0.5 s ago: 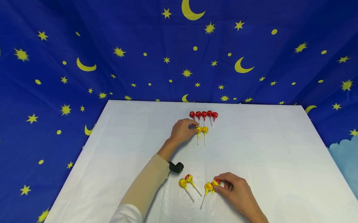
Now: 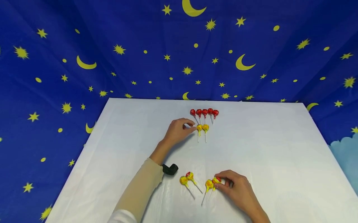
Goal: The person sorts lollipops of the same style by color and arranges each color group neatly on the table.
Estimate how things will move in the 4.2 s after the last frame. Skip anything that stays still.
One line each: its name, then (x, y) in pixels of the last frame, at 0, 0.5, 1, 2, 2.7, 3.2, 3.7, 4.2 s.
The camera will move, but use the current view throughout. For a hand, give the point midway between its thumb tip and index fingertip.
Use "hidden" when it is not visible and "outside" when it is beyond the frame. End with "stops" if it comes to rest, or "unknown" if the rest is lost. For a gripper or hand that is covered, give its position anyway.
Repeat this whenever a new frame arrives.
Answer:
left hand: (194, 127) (192, 143) (186, 163) (188, 181) (184, 181) stops

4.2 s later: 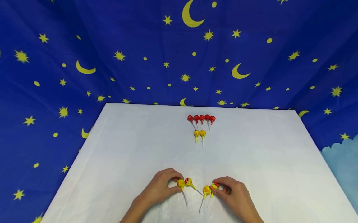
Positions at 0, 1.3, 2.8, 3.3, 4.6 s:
yellow lollipop: (214, 188) (216, 172) (214, 152) (212, 147) (209, 136)
right hand: (212, 187) (215, 171) (213, 151) (210, 145) (208, 134)

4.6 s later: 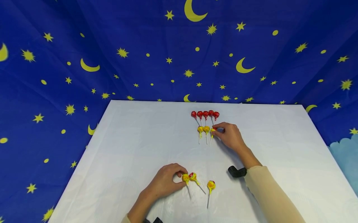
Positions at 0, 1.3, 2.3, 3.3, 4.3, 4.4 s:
right hand: (211, 131) (214, 127) (209, 146) (207, 177) (209, 189) (209, 189)

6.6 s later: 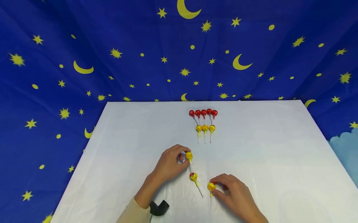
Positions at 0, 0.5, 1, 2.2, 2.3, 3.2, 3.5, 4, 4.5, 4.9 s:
yellow lollipop: (189, 157) (189, 151) (189, 143) (192, 128) stops
left hand: (188, 157) (188, 150) (188, 142) (191, 127) (191, 126) (192, 128) (192, 127) (190, 127) (185, 129) (183, 135)

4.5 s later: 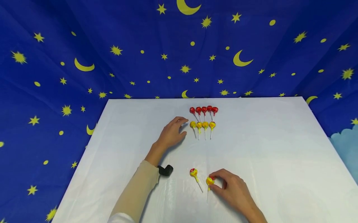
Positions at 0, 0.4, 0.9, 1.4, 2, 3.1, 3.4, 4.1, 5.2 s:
yellow lollipop: (210, 183) (210, 183) (210, 183) (209, 184) (209, 184) (210, 182) (212, 176) (215, 164) (219, 138)
left hand: (186, 126) (183, 132) (185, 141) (185, 152) (192, 170) (193, 172) stops
right hand: (209, 183) (209, 183) (209, 183) (209, 184) (209, 183) (209, 182) (211, 176) (215, 163) (219, 136)

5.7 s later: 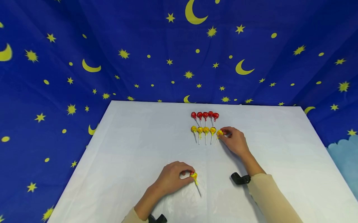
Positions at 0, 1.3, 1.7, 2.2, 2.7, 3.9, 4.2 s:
yellow lollipop with red label: (194, 177) (194, 175) (194, 175) (194, 172) (191, 161) (189, 141) (189, 135)
left hand: (194, 176) (193, 175) (193, 174) (193, 172) (189, 161) (187, 140) (188, 133)

